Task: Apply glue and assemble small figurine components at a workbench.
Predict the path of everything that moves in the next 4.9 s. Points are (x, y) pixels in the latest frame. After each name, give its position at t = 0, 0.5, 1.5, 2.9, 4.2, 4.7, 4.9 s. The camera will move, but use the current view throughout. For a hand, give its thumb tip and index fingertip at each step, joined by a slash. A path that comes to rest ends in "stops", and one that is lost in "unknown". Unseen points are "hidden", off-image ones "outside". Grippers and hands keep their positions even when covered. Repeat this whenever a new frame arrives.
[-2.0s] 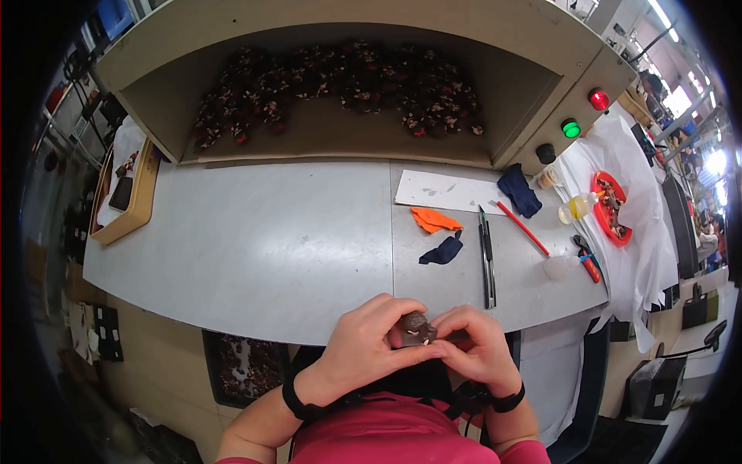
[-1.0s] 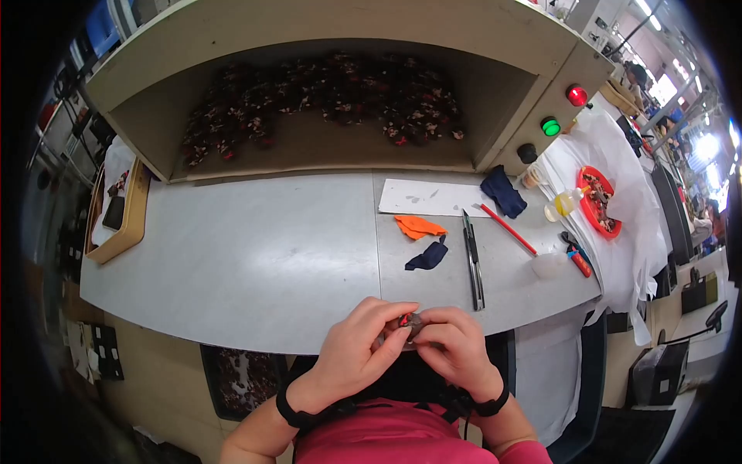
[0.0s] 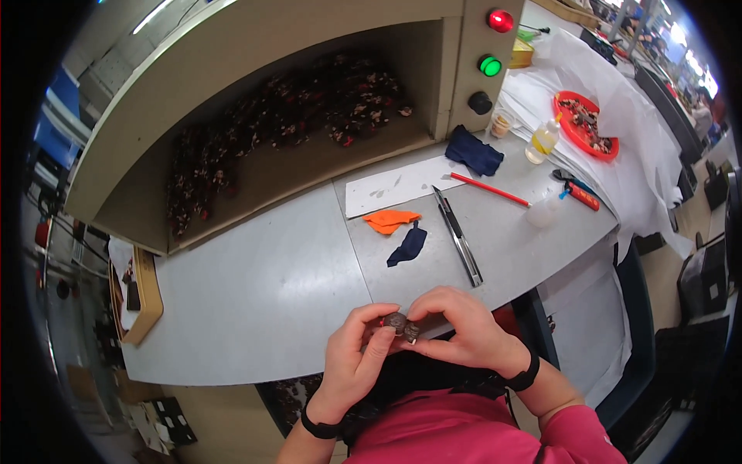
small brown figurine: (401, 326) (404, 332) (408, 331) (393, 336) (558, 322) (550, 319) (550, 317)
left hand: (387, 328)/(390, 309) (392, 332)/(392, 318) (405, 337)/(399, 312) (400, 356)/(392, 305) (370, 345)/(372, 325) stops
right hand: (410, 344)/(414, 318) (408, 344)/(415, 319) (415, 343)/(418, 319) (408, 340)/(409, 315) (555, 326)/(556, 319) (552, 324)/(554, 314) (552, 322)/(555, 313)

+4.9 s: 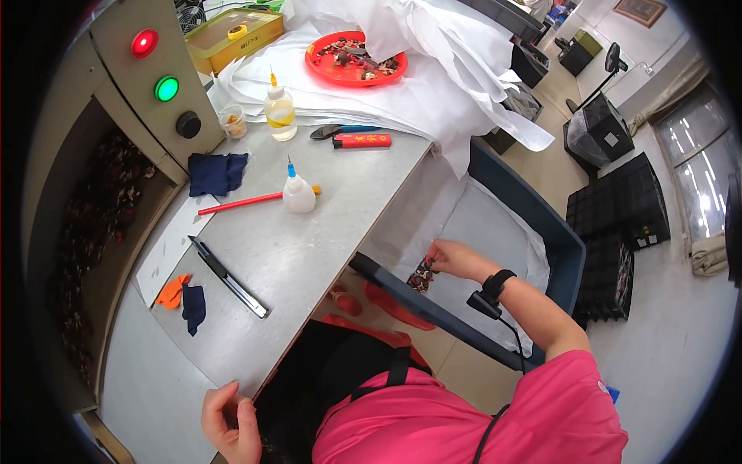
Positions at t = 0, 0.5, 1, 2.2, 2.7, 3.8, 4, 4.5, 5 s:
small brown figurine: hidden hidden hidden (88, 297) (92, 288) (215, 383) (219, 386) (223, 386) (226, 388)
left hand: (240, 400)/(228, 383) (247, 399)/(236, 383) (252, 399)/(240, 386) (97, 299)/(91, 284) (106, 293)/(93, 275) (231, 400)/(202, 361) (233, 400)/(202, 363) (223, 402)/(201, 364) (218, 398)/(209, 366)
right hand: (433, 267)/(431, 256) (433, 267)/(435, 255) (434, 263)/(432, 255) (251, 402)/(248, 392) (235, 387)/(233, 377) (243, 393)/(203, 376) (248, 390)/(206, 374) (248, 391)/(223, 382) (249, 394)/(226, 381)

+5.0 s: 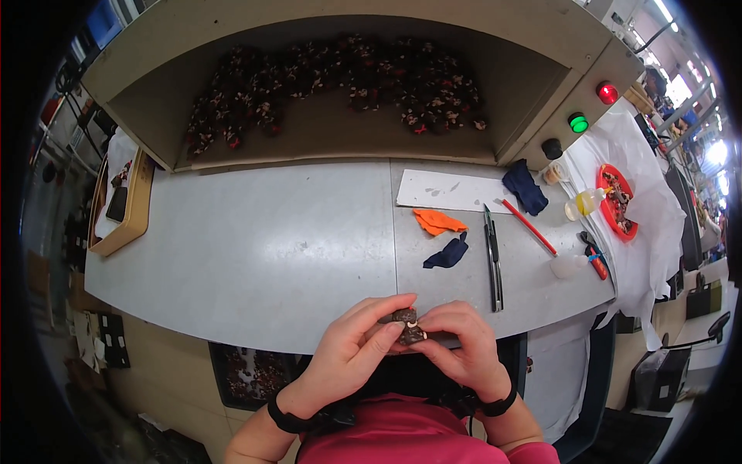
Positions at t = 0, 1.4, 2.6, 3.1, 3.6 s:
left hand: (393, 326)/(412, 297) (402, 344)/(421, 304) (408, 360)/(417, 303) (409, 363)/(418, 314) (411, 361)/(420, 315)
right hand: (414, 344)/(424, 323) (414, 347)/(424, 332) (425, 344)/(425, 331) (430, 345)/(428, 335) (430, 344)/(429, 338)

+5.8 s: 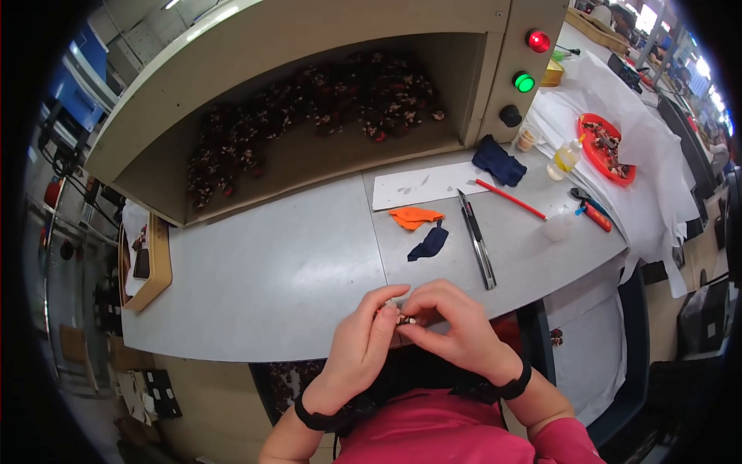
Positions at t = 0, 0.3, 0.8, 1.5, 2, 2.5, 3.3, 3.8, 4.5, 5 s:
small brown figurine: (402, 319) (394, 325) (394, 322) (393, 324) (390, 328) (392, 326) (403, 330) (406, 324) hidden hidden
left hand: (392, 311)/(405, 293) (378, 311)/(397, 287) (380, 308)/(394, 289) (375, 302)/(396, 280) (373, 312)/(384, 279) (374, 304)/(392, 275) (380, 304)/(403, 280) (381, 303)/(405, 280) (385, 299)/(400, 280) (385, 285)/(405, 267)
right hand: (407, 330)/(409, 310) (398, 335)/(399, 318) (391, 334)/(397, 319) (393, 337)/(389, 323) (388, 339)/(390, 324) (393, 340)/(392, 324) (402, 338)/(400, 327) (408, 327)/(405, 316) (401, 287)/(404, 311) (403, 287)/(406, 302)

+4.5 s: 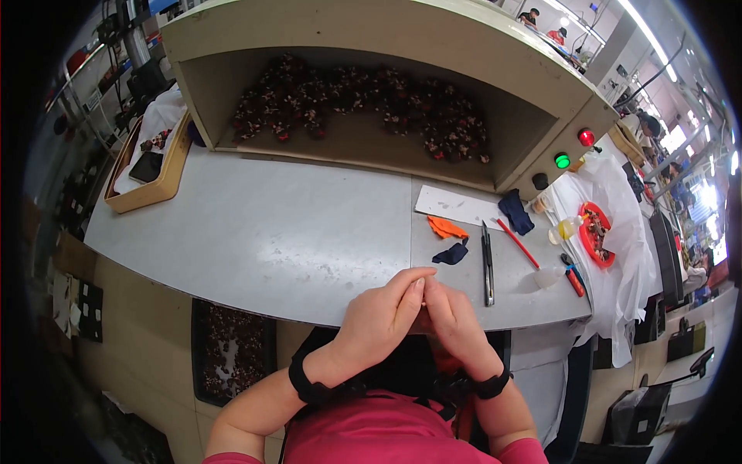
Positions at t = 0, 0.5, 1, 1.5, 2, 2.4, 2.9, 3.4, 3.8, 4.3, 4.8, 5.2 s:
small brown figurine: hidden hidden (420, 305) (423, 304) (426, 304) (427, 301) (421, 296) (414, 290) (398, 303) (396, 297) (395, 292) (393, 288)
left hand: (415, 284)/(424, 274) (418, 272)/(430, 266) (423, 281)/(444, 281) (426, 272)/(432, 266) (434, 283)/(448, 283) (433, 273)/(447, 273) (422, 272)/(435, 268) (400, 266)/(421, 248) (391, 287)/(415, 267) (404, 295)/(424, 269) (394, 260)/(407, 244) (397, 262)/(418, 259)
right hand: (428, 280)/(415, 304) (430, 280)/(419, 296) (435, 299)/(425, 307) (436, 278)/(421, 292) (443, 295)/(430, 302) (433, 294)/(431, 297) (421, 287)/(425, 294) (433, 267)/(400, 292) (409, 279)/(384, 311) (404, 272)/(384, 310) (405, 262)/(384, 283) (405, 278)/(397, 285)

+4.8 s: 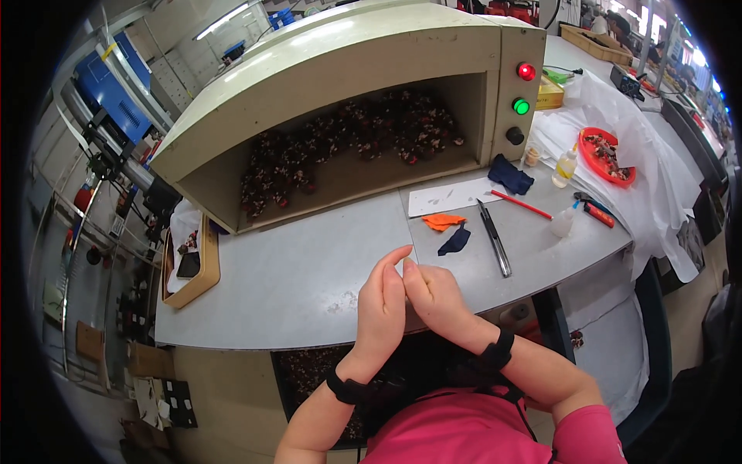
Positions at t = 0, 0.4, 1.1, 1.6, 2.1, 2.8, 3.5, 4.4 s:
small brown figurine: (406, 294) (407, 292) (424, 286) (414, 278) (404, 271) (415, 275) (410, 269) hidden
left hand: (392, 268)/(404, 250) (402, 268)/(424, 259) (409, 271)/(409, 240) (396, 264)/(404, 242) (397, 253)/(419, 242) (409, 252)/(432, 247) (410, 243)/(427, 239) (419, 278)/(433, 245)
right hand: (405, 266)/(401, 290) (408, 279)/(409, 287) (434, 246)/(418, 300) (405, 250)/(394, 290) (411, 257)/(409, 267) (421, 259)/(422, 270) (422, 249)/(413, 262) (430, 244)/(420, 304)

